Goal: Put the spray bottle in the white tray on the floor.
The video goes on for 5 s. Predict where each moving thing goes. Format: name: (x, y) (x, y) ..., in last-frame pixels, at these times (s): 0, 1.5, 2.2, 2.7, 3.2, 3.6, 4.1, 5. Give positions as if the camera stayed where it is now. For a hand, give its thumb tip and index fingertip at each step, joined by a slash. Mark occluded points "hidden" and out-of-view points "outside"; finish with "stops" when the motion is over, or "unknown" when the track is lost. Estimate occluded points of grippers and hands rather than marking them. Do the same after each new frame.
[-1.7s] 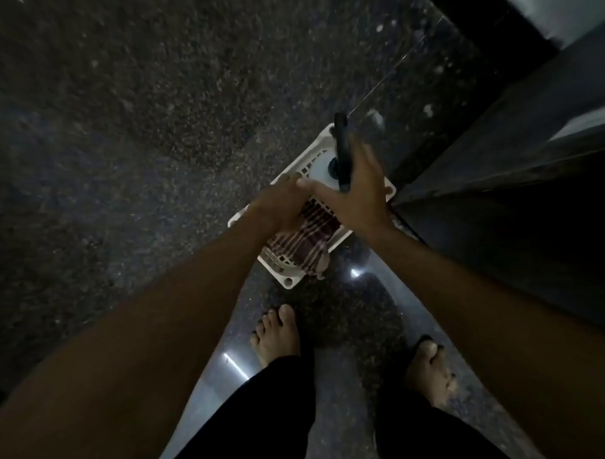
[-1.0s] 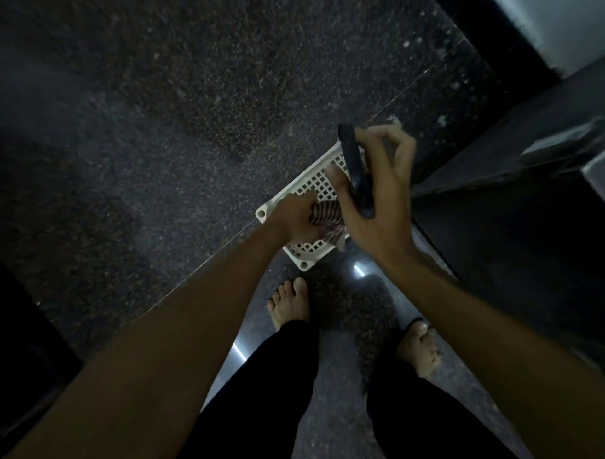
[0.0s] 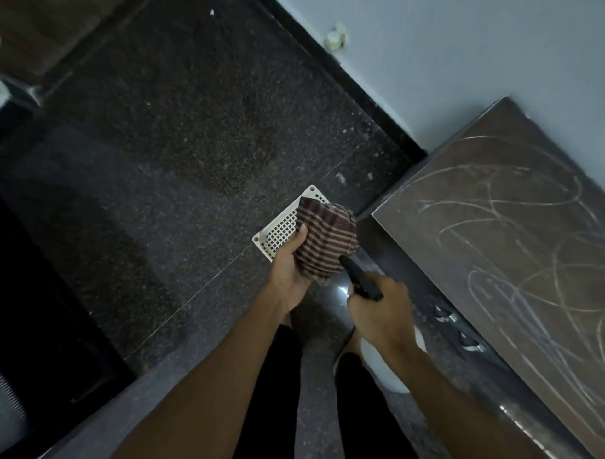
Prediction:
white spray bottle with black trigger: (380, 336) (348, 333) (348, 318) (348, 314) (343, 319) (336, 316) (324, 298) (311, 213)
maroon checked rag: (325, 238) (314, 230) (315, 228) (312, 226) (303, 223) (300, 223) (296, 223) (272, 220)
left hand: (310, 228)/(323, 228) (306, 220)/(315, 218) (306, 218)/(316, 222) (304, 216)/(315, 220) (292, 211)/(305, 217) (290, 211)/(303, 218) (289, 211)/(298, 219) (269, 221)/(275, 225)
right hand: (354, 294)/(364, 303) (315, 270)/(331, 294) (323, 252)/(335, 275) (319, 252)/(330, 277) (315, 260)/(328, 285) (309, 261)/(321, 288) (304, 249)/(311, 268) (300, 209)/(317, 197)

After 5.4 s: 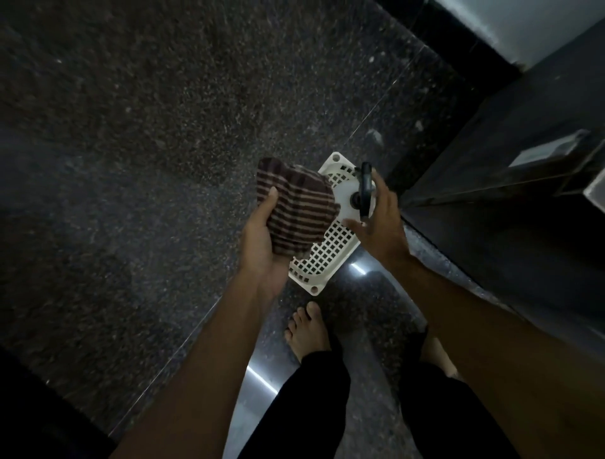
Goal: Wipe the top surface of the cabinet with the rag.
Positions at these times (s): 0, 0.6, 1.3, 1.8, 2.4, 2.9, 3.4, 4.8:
white spray bottle with black trigger: (354, 200) (380, 190) stops
maroon checked rag: (296, 206) outside hidden outside outside outside outside outside
left hand: (290, 271)/(285, 257) outside unknown
right hand: (340, 218)/(371, 176) outside/(586, 261) unknown

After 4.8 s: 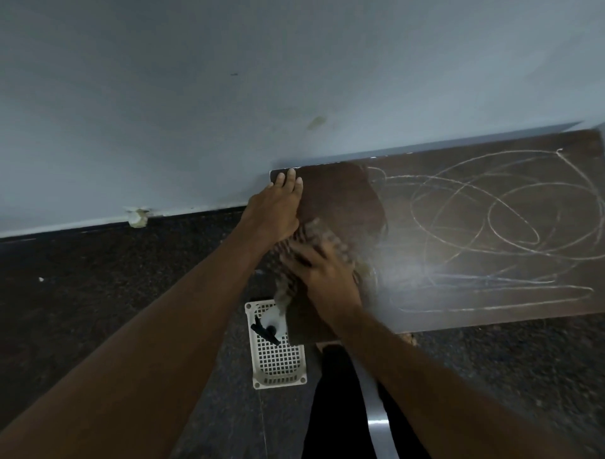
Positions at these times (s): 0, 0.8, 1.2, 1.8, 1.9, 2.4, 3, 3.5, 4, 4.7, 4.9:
maroon checked rag: (312, 257) (310, 306) (313, 277) (352, 241) (353, 230) (367, 316) (352, 230) (349, 328) (339, 261) (340, 230) (325, 288)
left hand: (286, 209)/(296, 171) (304, 217)/(295, 173) (313, 226)/(296, 173) (305, 249)/(294, 176) (305, 250)/(293, 176) (306, 249)/(294, 176) (304, 248)/(292, 176) (309, 250)/(294, 175) (303, 232)/(296, 172) (289, 240)/(295, 174) (288, 241)/(295, 174)
right hand: (302, 282)/(288, 258) (302, 328)/(290, 309) (302, 309)/(291, 281) (360, 261)/(352, 234) (362, 245)/(352, 219) (377, 347)/(362, 318) (363, 250)/(351, 222) (358, 361)/(339, 331) (343, 292)/(331, 260) (349, 254)/(336, 225) (321, 321)/(309, 293)

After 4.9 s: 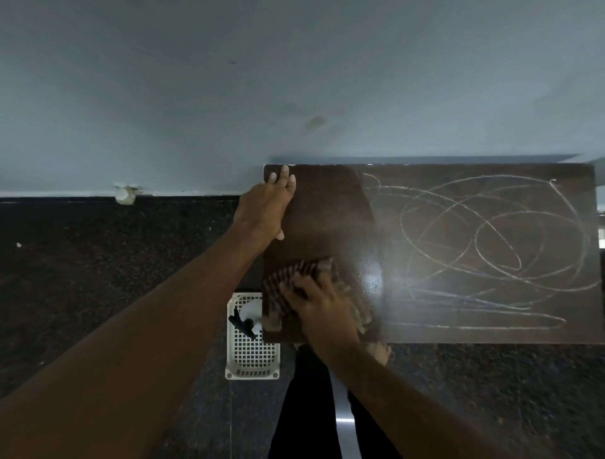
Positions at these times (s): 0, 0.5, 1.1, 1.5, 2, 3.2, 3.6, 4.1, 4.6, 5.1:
maroon checked rag: (305, 291) (339, 224) (324, 257) (337, 206) (388, 186) (366, 179) (347, 267) (401, 186) (341, 319) (341, 232)
left hand: (274, 239)/(289, 171) (275, 239)/(290, 172) (276, 237)/(287, 174) (278, 239)/(287, 174) (273, 238)/(286, 173) (281, 230)/(291, 171) (298, 269)/(316, 178) (295, 269)/(314, 176) (293, 271)/(313, 177) (285, 249)/(315, 174)
right hand: (297, 323)/(288, 293) (348, 245)/(341, 218) (326, 286)/(322, 250) (343, 228)/(339, 194) (397, 181)/(395, 158) (375, 189)/(367, 169) (354, 302)/(342, 260) (412, 187)/(405, 166) (349, 359)/(338, 320) (350, 250)/(339, 227)

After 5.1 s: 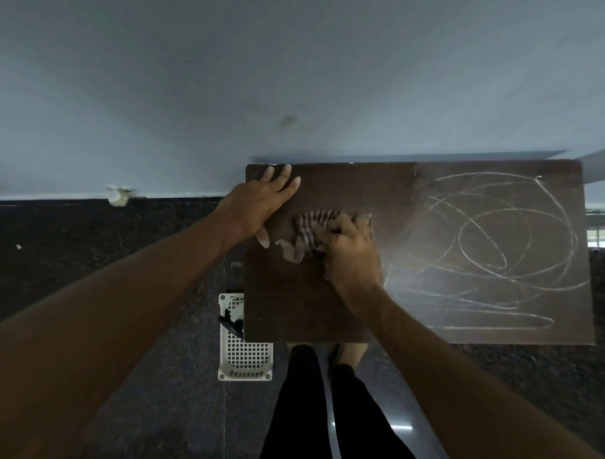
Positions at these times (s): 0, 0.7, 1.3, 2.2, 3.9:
maroon checked rag: (321, 231) (308, 264) (369, 295) (388, 292) (393, 299)
left hand: (266, 248)/(295, 173) (258, 244)/(293, 174) (260, 244)/(294, 173) (260, 243)/(294, 173) (287, 280)/(290, 177)
right hand: (331, 249)/(319, 226) (320, 285)/(308, 255) (371, 312)/(368, 289) (388, 312)/(384, 285) (401, 313)/(392, 287)

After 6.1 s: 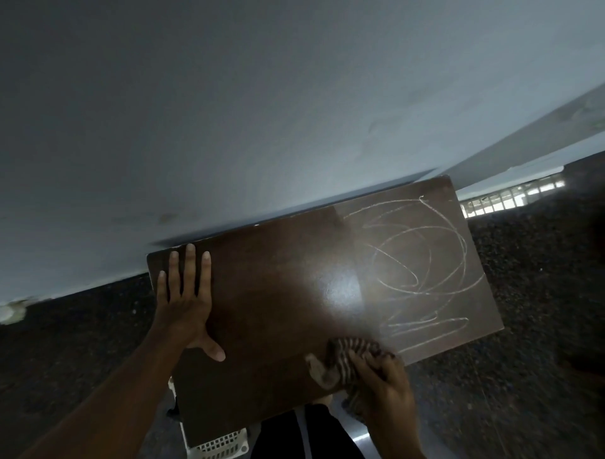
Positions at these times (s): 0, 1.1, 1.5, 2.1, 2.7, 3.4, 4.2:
maroon checked rag: (349, 364) (397, 205) (291, 242) (348, 208) (365, 218) (328, 225) (329, 224)
right hand: (355, 369)/(346, 349) (409, 199)/(401, 181) (299, 255)/(285, 231) (354, 217)/(347, 200) (374, 214)/(368, 199) (330, 226)/(322, 205) (330, 240)/(324, 220)

